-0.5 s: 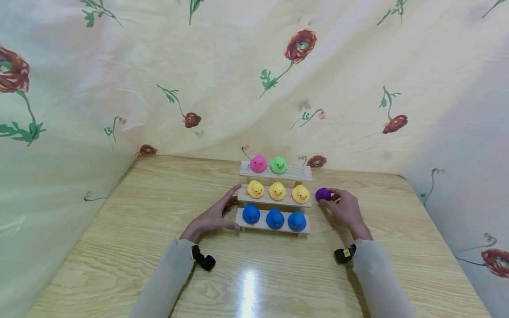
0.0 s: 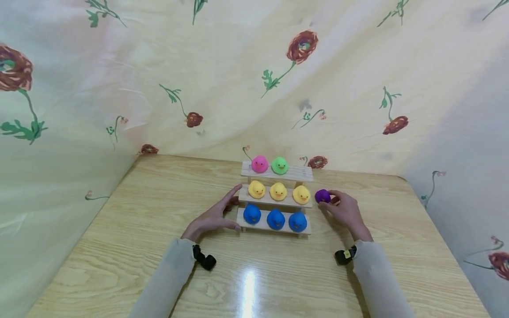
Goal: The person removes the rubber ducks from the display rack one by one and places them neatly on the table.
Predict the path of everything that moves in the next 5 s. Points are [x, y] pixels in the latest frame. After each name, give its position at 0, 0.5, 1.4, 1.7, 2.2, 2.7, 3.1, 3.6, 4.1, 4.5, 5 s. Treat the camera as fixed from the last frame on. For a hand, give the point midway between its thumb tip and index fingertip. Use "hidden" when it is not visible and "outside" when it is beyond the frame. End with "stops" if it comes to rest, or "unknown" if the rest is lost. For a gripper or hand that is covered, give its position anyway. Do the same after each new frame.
green rubber duck: [280, 165] [280, 165] [280, 165] [280, 165] [281, 161] [288, 160] [302, 163] [325, 167] [338, 178] [340, 188] [340, 194]
right hand: [332, 197] [336, 183] [299, 164] [291, 163] [289, 161] [296, 161] [311, 162] [335, 166] [347, 177] [350, 187] [349, 193]

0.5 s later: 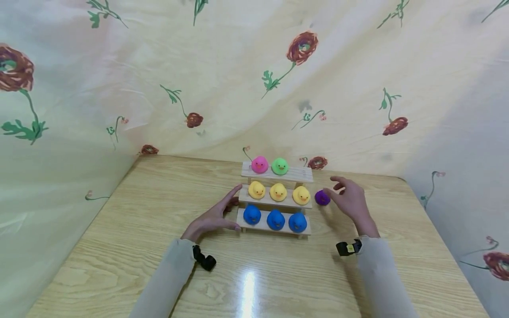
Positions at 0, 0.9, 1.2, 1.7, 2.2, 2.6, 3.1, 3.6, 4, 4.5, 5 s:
green rubber duck: [280, 166] [280, 166] [280, 166] [281, 162] [288, 161] [301, 164] [325, 168] [338, 178] [340, 189] [339, 194] [338, 195]
right hand: [336, 184] [299, 165] [291, 163] [289, 162] [296, 162] [310, 163] [334, 166] [347, 177] [349, 188] [349, 194] [349, 196]

